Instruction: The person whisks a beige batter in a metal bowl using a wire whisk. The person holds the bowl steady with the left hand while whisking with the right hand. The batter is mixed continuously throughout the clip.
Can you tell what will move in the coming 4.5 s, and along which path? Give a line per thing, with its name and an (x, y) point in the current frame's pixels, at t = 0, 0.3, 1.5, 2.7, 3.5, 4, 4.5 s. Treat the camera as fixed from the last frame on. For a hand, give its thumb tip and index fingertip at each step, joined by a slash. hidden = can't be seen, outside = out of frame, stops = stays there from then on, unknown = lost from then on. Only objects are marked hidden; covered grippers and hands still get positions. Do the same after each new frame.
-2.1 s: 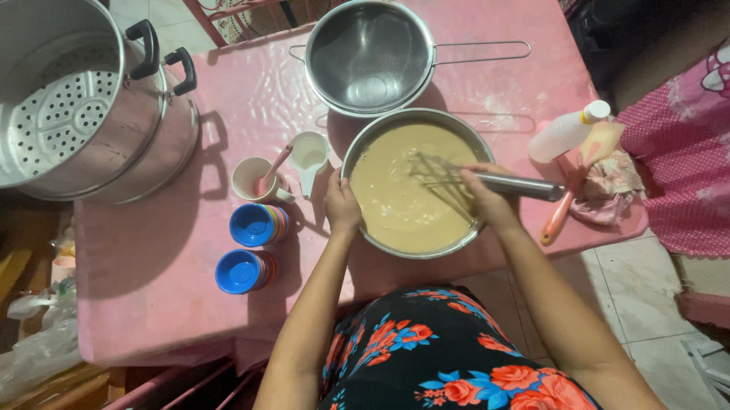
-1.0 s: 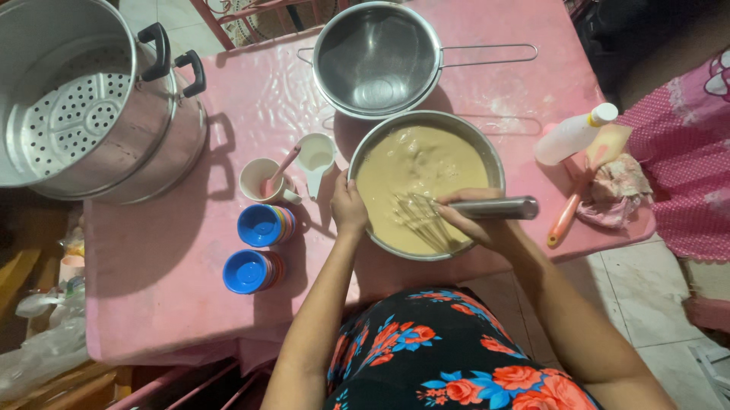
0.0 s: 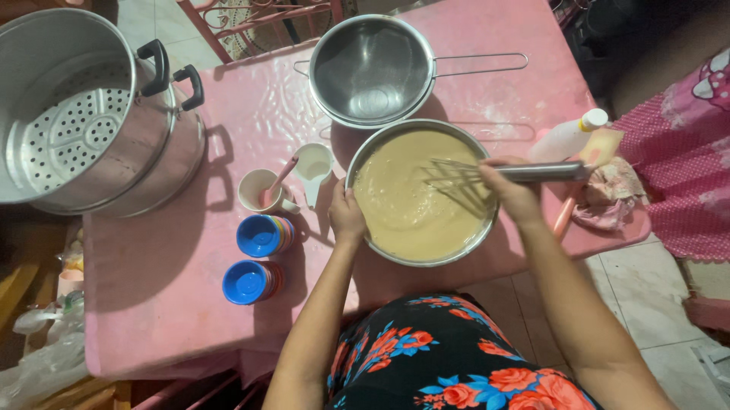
metal wire whisk: (497, 173) (475, 200) (473, 187) (519, 176) (564, 160) (477, 207) (455, 200)
right hand: (475, 171)/(487, 160) (453, 194)/(455, 188) (456, 182)/(463, 176) (485, 178)/(496, 171) (552, 142)/(561, 147) (459, 211)/(459, 199) (445, 196)/(447, 183)

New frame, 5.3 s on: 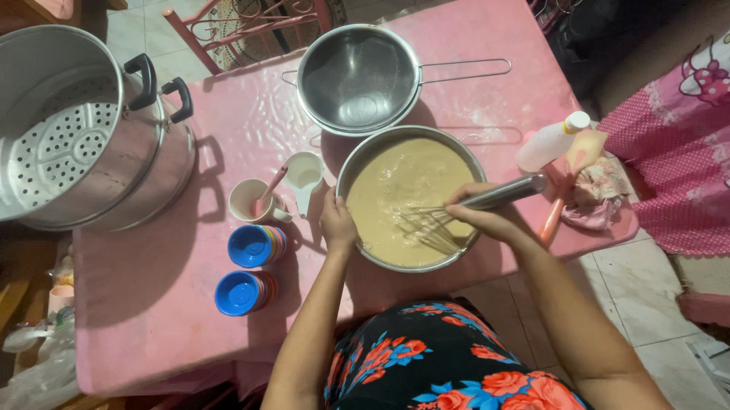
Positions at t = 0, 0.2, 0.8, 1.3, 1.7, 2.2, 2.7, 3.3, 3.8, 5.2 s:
metal wire whisk: (468, 204) (500, 184) (492, 199) (460, 205) (533, 173) (446, 225) (460, 192) (482, 185) (523, 191) (502, 187)
right hand: (448, 207)/(450, 202) (473, 193)/(477, 186) (464, 212)/(470, 205) (438, 203)/(443, 194) (506, 167)/(508, 163) (428, 229)/(428, 216) (443, 197)/(448, 182) (457, 186)/(464, 177) (498, 190)/(503, 184) (477, 189)/(480, 176)

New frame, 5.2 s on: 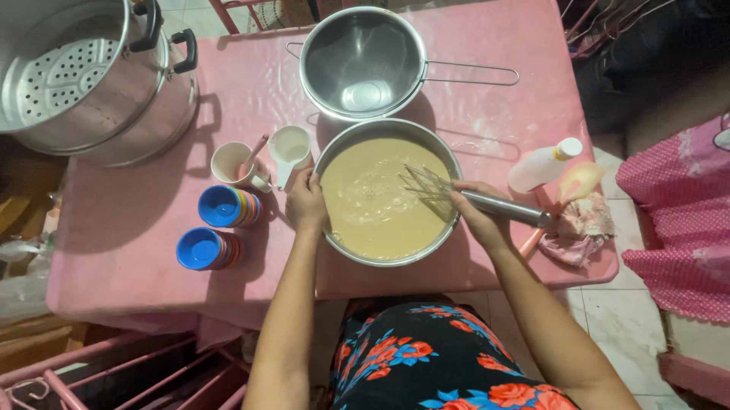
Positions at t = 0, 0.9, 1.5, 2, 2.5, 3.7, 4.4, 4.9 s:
metal wire whisk: (472, 198) (461, 200) (459, 202) (462, 199) (463, 197) (481, 195) (471, 181) (482, 190)
right hand: (446, 195)/(453, 183) (441, 198)/(448, 184) (439, 201)/(448, 187) (439, 194)/(447, 186) (443, 184)/(452, 184) (454, 190)/(467, 190) (443, 178)/(456, 173) (451, 191)/(464, 187)

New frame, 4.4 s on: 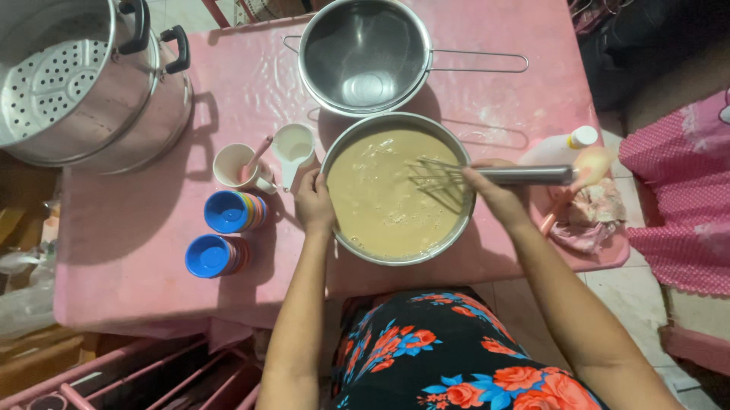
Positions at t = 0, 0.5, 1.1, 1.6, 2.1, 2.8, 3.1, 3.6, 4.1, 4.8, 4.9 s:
metal wire whisk: (485, 175) (498, 185) (492, 192) (498, 173) (485, 190) (505, 179) (519, 163) (464, 193) (442, 186) (514, 169) (489, 168)
right hand: (456, 174)/(469, 167) (467, 188)/(478, 182) (459, 196)/(470, 191) (487, 162)/(493, 163) (455, 193)/(466, 188) (483, 175)/(494, 178) (505, 148)/(513, 153) (434, 199)/(447, 196) (417, 185)/(429, 182) (494, 156)/(503, 157) (473, 158)/(487, 157)

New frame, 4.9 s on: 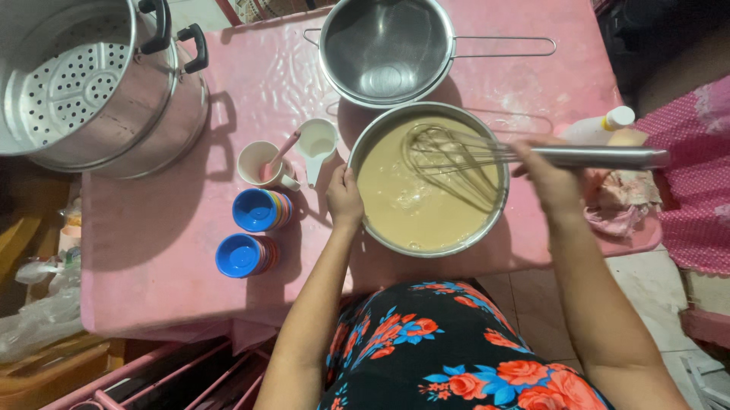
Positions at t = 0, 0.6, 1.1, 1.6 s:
metal wire whisk: (532, 155) (535, 152) (535, 163) (463, 173)
right hand: (515, 145)/(529, 143) (501, 152)/(510, 143) (511, 167)/(516, 163) (449, 166)/(454, 149)

